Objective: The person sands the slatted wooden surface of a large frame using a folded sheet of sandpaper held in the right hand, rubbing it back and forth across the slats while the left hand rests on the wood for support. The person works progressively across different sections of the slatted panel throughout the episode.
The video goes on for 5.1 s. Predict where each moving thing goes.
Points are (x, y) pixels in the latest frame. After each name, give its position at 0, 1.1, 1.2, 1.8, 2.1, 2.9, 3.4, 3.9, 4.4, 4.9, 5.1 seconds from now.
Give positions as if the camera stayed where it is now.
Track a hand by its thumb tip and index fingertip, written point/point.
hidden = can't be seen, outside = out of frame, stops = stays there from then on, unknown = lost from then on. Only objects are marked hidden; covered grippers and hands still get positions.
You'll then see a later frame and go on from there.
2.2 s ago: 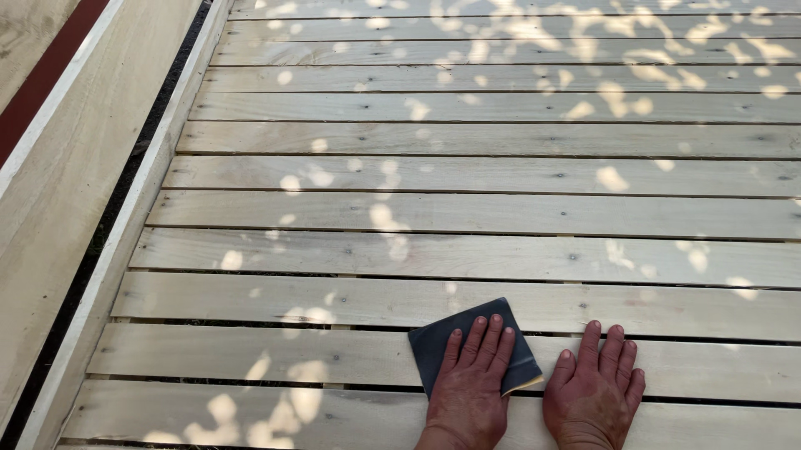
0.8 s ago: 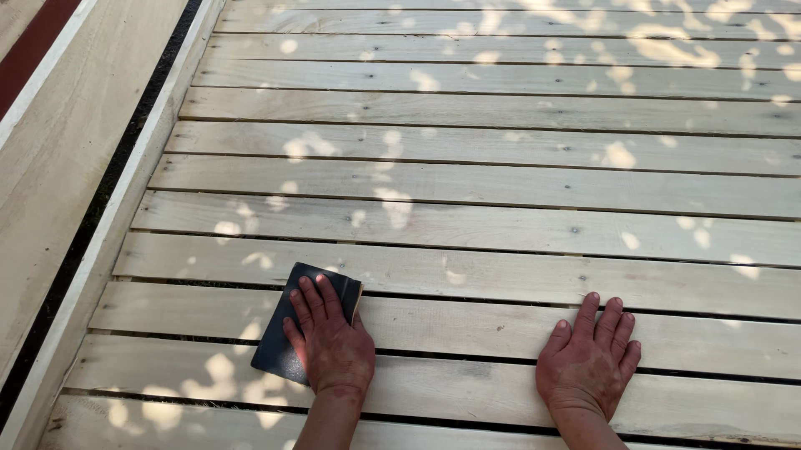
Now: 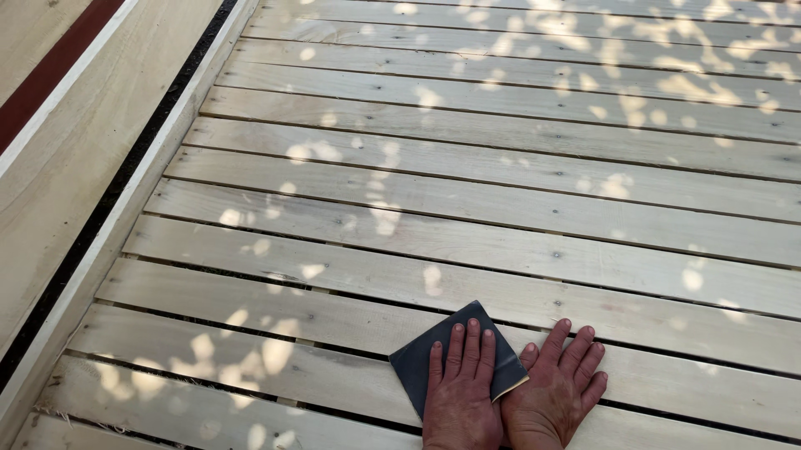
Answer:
folded dark gray sandpaper sheet: (458, 363) (403, 369) (459, 387) (481, 437) (300, 367) (477, 380) (376, 345) (353, 331) (378, 337) (450, 353) (396, 345)
left hand: (498, 385)/(483, 327) (450, 381)/(422, 330) (500, 422)/(485, 359) outside/(483, 396) (359, 364)/(331, 321) (526, 404)/(497, 345) (428, 335)/(394, 297) (409, 324)/(382, 286) (429, 338)/(411, 295) (497, 371)/(485, 317) (448, 345)/(417, 299)
right hand: (531, 345)/(568, 322) (558, 384)/(596, 362) (553, 390)/(588, 365) (567, 395)/(595, 365) (641, 417)/(680, 396) (626, 427)/(667, 405) (624, 428)/(667, 406) (623, 432)/(664, 410) (625, 432)/(664, 410) (619, 428)/(661, 406) (617, 431)/(659, 408)

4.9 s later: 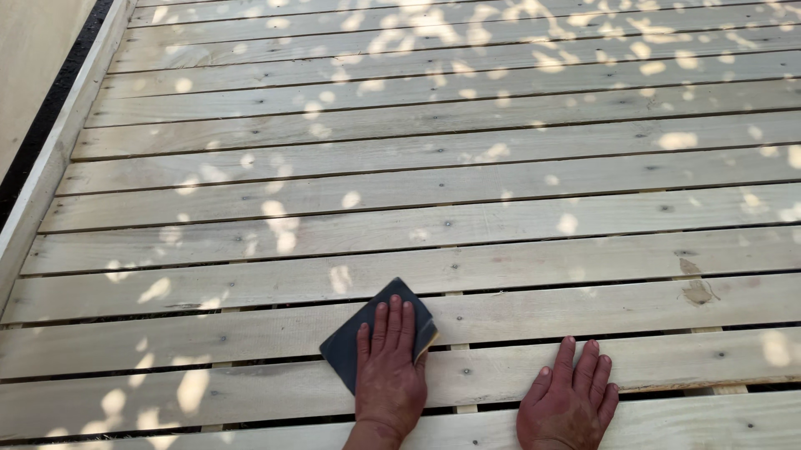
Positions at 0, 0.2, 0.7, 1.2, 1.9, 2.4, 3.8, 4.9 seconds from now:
folded dark gray sandpaper sheet: (379, 339) (329, 345) (269, 350) (373, 342) (285, 339) (546, 331) (438, 340) (467, 345)
left hand: (426, 344)/(405, 297) (380, 333)/(342, 297) (320, 328)/(286, 298) (422, 341)/(398, 300) (324, 330)/(296, 295) (590, 346)/(570, 296) (475, 331)/(462, 293) (501, 353)/(497, 307)
right hand: (544, 367)/(574, 337) (543, 369)/(572, 339) (534, 365)/(565, 335) (549, 366)/(562, 330) (621, 349)/(649, 317) (612, 352)/(643, 318) (617, 357)/(650, 325) (620, 354)/(654, 323)

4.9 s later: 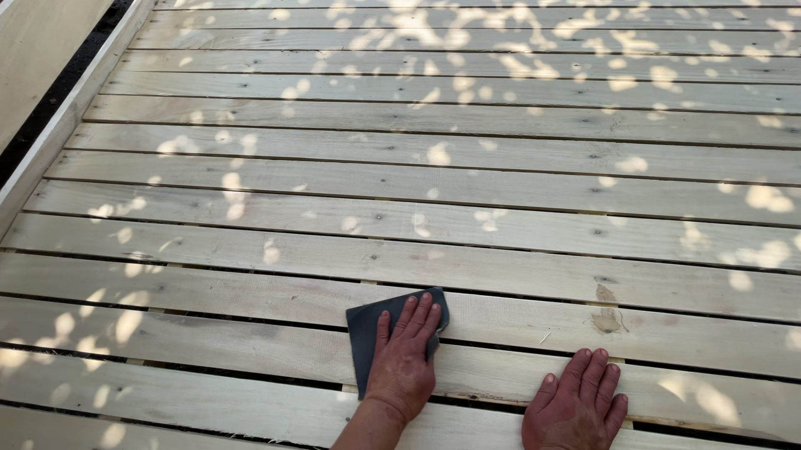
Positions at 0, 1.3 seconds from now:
folded dark gray sandpaper sheet: (396, 337) (311, 374)
left hand: (426, 351)/(434, 307) (365, 370)/(362, 325)
right hand: (548, 374)/(589, 349) (570, 376)/(587, 344)

